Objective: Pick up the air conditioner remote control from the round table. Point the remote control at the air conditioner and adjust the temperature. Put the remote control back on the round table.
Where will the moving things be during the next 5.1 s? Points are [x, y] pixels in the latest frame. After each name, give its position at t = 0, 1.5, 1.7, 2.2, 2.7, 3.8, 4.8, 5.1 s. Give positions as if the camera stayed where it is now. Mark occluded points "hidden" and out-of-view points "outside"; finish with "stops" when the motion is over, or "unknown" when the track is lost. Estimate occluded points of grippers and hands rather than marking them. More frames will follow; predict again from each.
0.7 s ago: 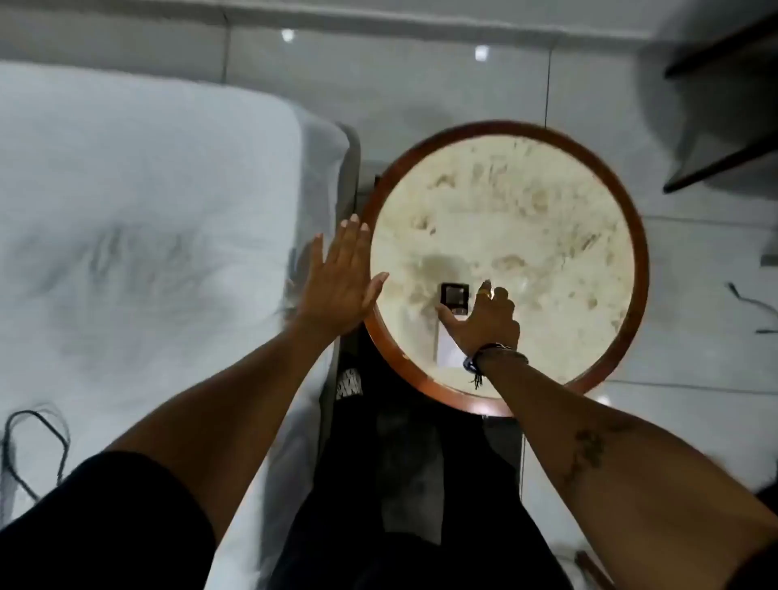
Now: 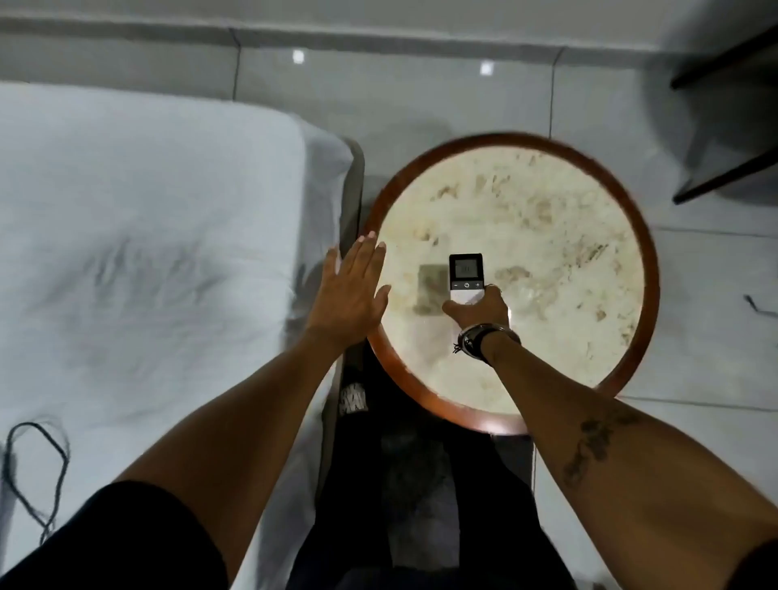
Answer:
white air conditioner remote with black screen: [468, 300] hidden hidden hidden hidden hidden hidden outside

